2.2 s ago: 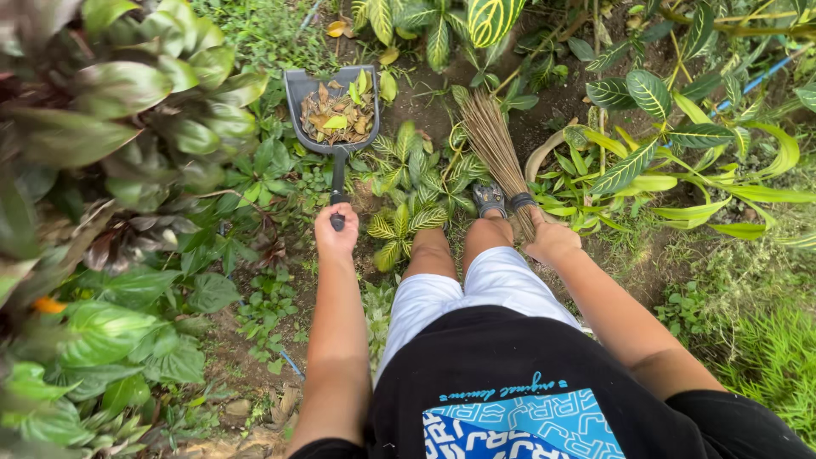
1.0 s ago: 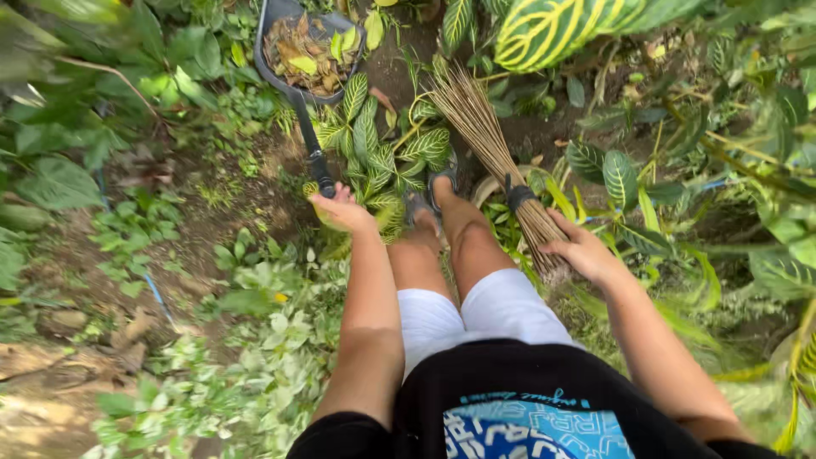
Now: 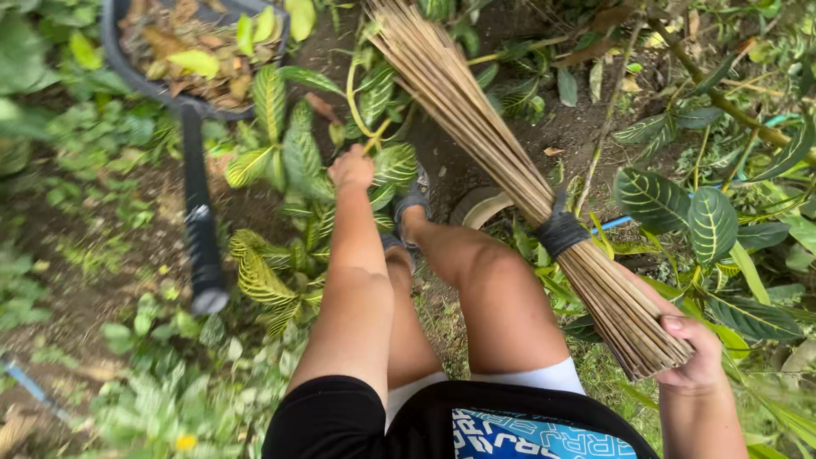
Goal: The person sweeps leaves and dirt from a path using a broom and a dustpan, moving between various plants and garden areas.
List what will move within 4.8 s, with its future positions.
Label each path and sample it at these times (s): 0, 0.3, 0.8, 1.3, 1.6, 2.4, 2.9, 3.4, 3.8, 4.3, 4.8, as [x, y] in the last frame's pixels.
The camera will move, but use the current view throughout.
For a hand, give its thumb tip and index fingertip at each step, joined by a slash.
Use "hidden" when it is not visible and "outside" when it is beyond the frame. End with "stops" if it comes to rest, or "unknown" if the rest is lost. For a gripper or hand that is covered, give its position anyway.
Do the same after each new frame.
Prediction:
gray dustpan with black handle: [194, 66] [194, 66] [194, 66] [194, 66] [194, 66] [194, 66] [243, 60] [249, 90] [213, 151] [217, 155] [233, 183]
stick broom with black binding: [510, 172] [569, 163] [478, 69] [447, 86] [454, 57] outside [465, 76] outside [420, 95] [414, 20] outside
branch with striped leaves: [334, 159] [363, 160] [434, 185] [408, 178] [412, 175] outside hidden hidden hidden hidden hidden
left hand: [367, 160]/[358, 149] [391, 148]/[393, 143] [520, 161]/[519, 138] [481, 191]/[478, 186] [417, 198]/[401, 182] [637, 204]/[641, 169] [313, 142]/[282, 137] [321, 195]/[308, 189] [354, 241]/[333, 247] [347, 248]/[333, 240] [377, 257]/[363, 252]
right hand: [674, 319]/[618, 273] [740, 325]/[669, 278] [599, 199]/[556, 152] [499, 105]/[495, 112] [524, 72]/[515, 81] [506, 43]/[470, 43] [594, 16]/[563, 46] outside [504, 68]/[506, 73] [501, 52]/[486, 71] [451, 34]/[445, 45]

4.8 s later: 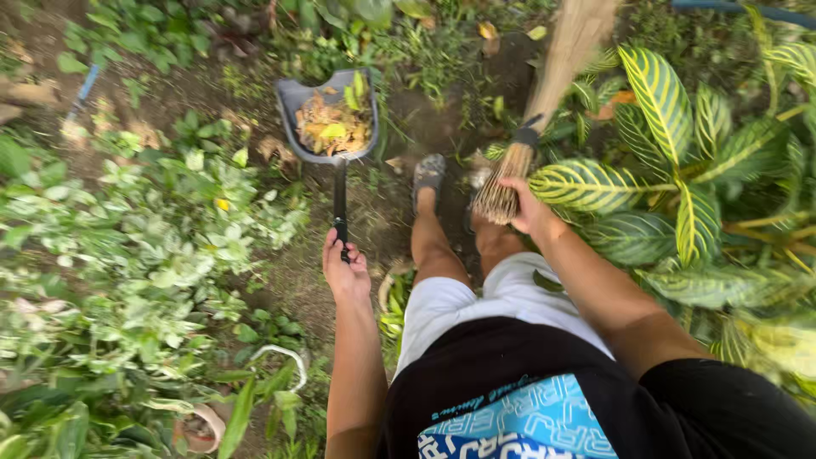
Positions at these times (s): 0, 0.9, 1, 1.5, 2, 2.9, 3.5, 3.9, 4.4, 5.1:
gray dustpan with black handle: [331, 122] [374, 143] [376, 141] [392, 113] [406, 71] outside outside outside outside outside
stick broom with black binding: [546, 102] [497, 153] [511, 119] [524, 43] [497, 182] [444, 207] [422, 164] [442, 164] [439, 188] [382, 162]
left hand: [336, 244]/[331, 232] [382, 244]/[375, 233] [380, 244]/[375, 233] [384, 224]/[381, 210] [314, 134]/[323, 123] [333, 62]/[342, 49] [343, 36]/[352, 24] [326, 9]/[333, 4] outside outside
right hand: [505, 178]/[497, 179] [539, 164]/[531, 170] [539, 134]/[532, 138] [552, 96]/[543, 95] [485, 252]/[477, 246] [407, 236]/[409, 222] [383, 241]/[391, 221] [409, 186]/[406, 180] [400, 207]/[406, 196] [342, 217]/[347, 198]

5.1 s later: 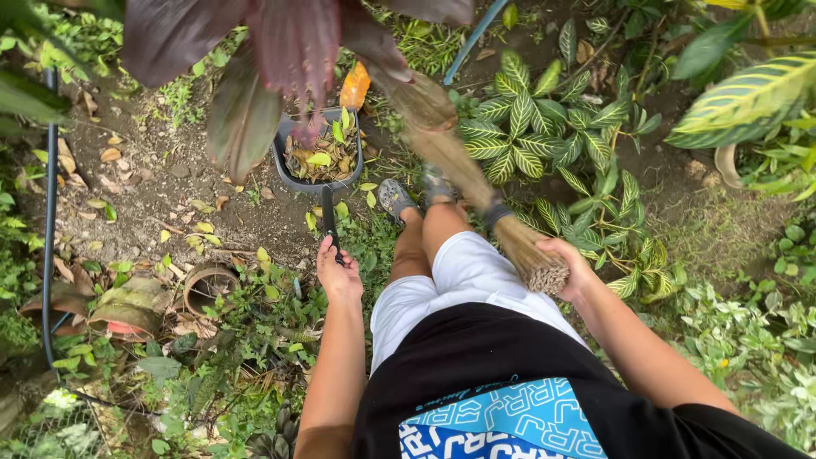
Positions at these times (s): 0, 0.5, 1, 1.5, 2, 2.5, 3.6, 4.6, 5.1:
gray dustpan with black handle: [320, 154] [339, 132] [339, 122] [333, 132] [322, 116] [296, 147] [309, 158] [303, 157] [303, 155]
stick broom with black binding: [479, 194] [552, 85] [541, 124] [473, 176] [467, 77] [444, 178] [409, 255] [420, 209] [387, 224]
left hand: [331, 249]/[329, 237] [350, 237]/[347, 227] [355, 227]/[352, 217] [349, 228]/[345, 218] [322, 223]/[318, 213] [234, 219]/[237, 209] [265, 177]/[265, 179] [250, 179]/[248, 177] [237, 181]/[242, 175]
right hand: [538, 247]/[515, 236] [541, 115]/[528, 120] [574, 195]/[563, 176] [545, 205]/[522, 196] [471, 136]/[473, 113] [425, 233]/[437, 215] [388, 317]/[392, 293] [386, 241]/[399, 236] [373, 296]/[383, 271]

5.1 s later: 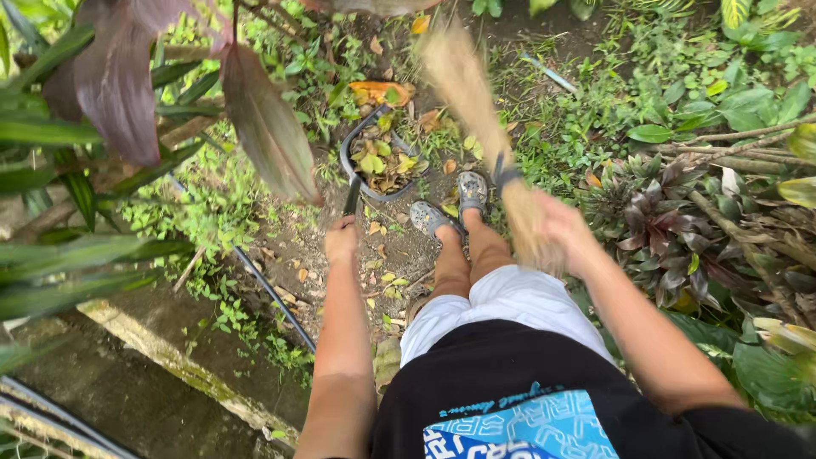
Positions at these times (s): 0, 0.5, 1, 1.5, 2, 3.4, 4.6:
gray dustpan with black handle: [380, 158] [353, 191] [365, 206] [364, 210] [360, 222] [334, 230] [336, 251]
stick broom with black binding: [491, 143] [409, 222] [477, 239] [490, 249] [421, 283] [393, 281] [456, 281]
large orange leaf: [380, 93] [343, 167] [352, 181] [348, 180] [357, 185] [329, 200] [334, 223]
left hand: [352, 224]/[353, 216] [329, 230]/[330, 239] [326, 259]/[330, 257] [324, 266]/[328, 258] [329, 263]/[327, 254] [316, 269]/[319, 270] [276, 304]/[278, 297]
right hand: [538, 226]/[532, 193] [458, 262]/[449, 245] [462, 293]/[465, 280] [491, 311]/[489, 288] [461, 347]/[454, 317] [431, 326]/[424, 301] [451, 343]/[458, 319]

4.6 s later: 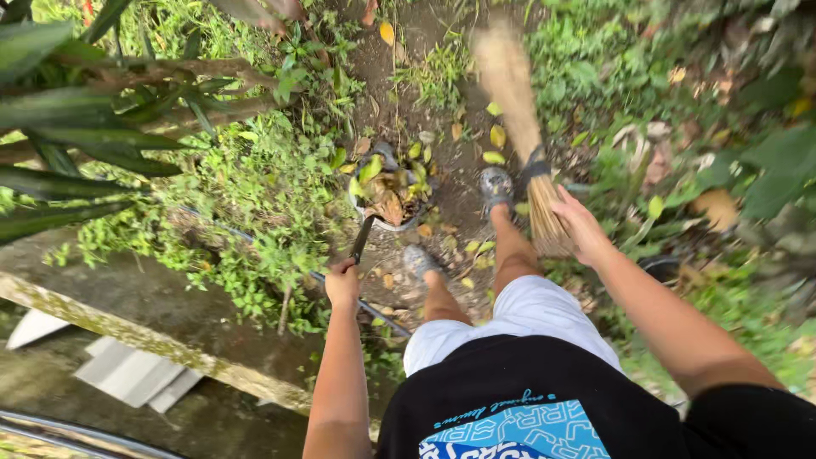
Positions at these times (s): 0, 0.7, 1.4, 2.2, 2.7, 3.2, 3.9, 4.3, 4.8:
gray dustpan with black handle: [388, 191] [390, 232] [388, 227] [388, 223] [379, 230] [369, 227] [367, 217] [363, 222] [359, 228]
stick broom with black binding: [525, 138] [518, 251] [525, 260] [524, 232] [447, 222] [409, 130] [370, 98] [431, 215] [403, 211]
large orange leaf: [390, 204] [382, 240] [381, 238] [381, 234] [378, 238] [369, 237] [365, 231] [372, 238] [366, 246]
left hand: [351, 269]/[351, 264] [365, 273]/[365, 269] [371, 277]/[369, 270] [372, 279]/[371, 271] [355, 294]/[354, 285] [354, 284]/[355, 280] [351, 268]/[353, 268] stops
right hand: [554, 209]/[552, 188] [512, 317]/[520, 292] [545, 328]/[544, 303] [523, 279]/[524, 264] [489, 288]/[487, 256] [431, 178]/[437, 154] [406, 155]/[405, 123] [504, 242]/[492, 222] [438, 253]/[438, 229]

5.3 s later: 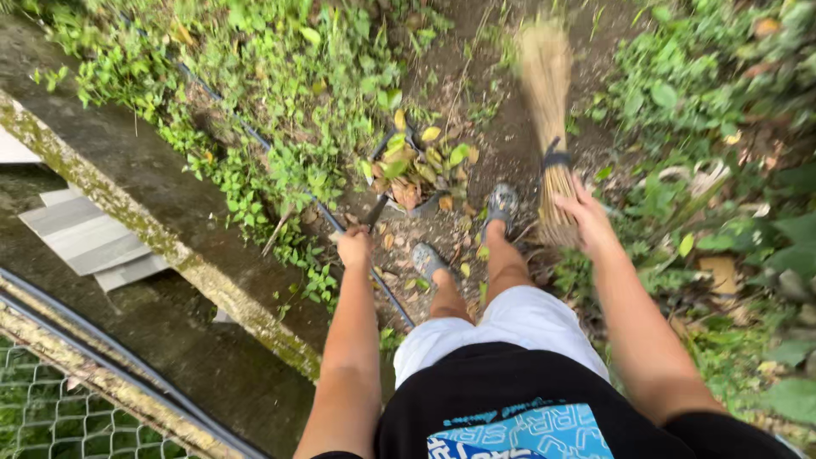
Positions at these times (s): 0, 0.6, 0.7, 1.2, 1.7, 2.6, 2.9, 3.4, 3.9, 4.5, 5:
gray dustpan with black handle: [405, 172] [368, 216] [366, 221] [354, 227] [358, 232] [357, 235] [357, 230] [339, 254] [314, 308] [274, 454] outside
stick broom with black binding: [552, 134] [450, 240] [477, 200] [430, 270] [411, 256] [401, 262] [369, 204] [392, 271] [343, 223] [310, 337] [319, 414]
large orange leaf: [404, 193] [364, 238] [364, 242] [356, 245] [367, 249] [365, 251] [364, 249] [351, 272] [341, 318] [310, 445] outside
left hand: [364, 233]/[367, 228] [356, 265]/[358, 261] [350, 269]/[353, 264] [344, 281]/[345, 275] [358, 281]/[361, 276] [366, 291]/[363, 283] [369, 289]/[366, 283] [366, 301]/[365, 304] [397, 376]/[397, 374] outside/[399, 452] outside
right hand: [559, 204]/[567, 185] [498, 303]/[491, 278] [500, 263]/[501, 236] [481, 312]/[473, 288] [449, 298]/[447, 275] [460, 307]/[453, 277] [400, 254]/[404, 221] [459, 316]/[453, 286] [398, 229]/[385, 221] [304, 316]/[319, 324] [285, 406]/[307, 401]

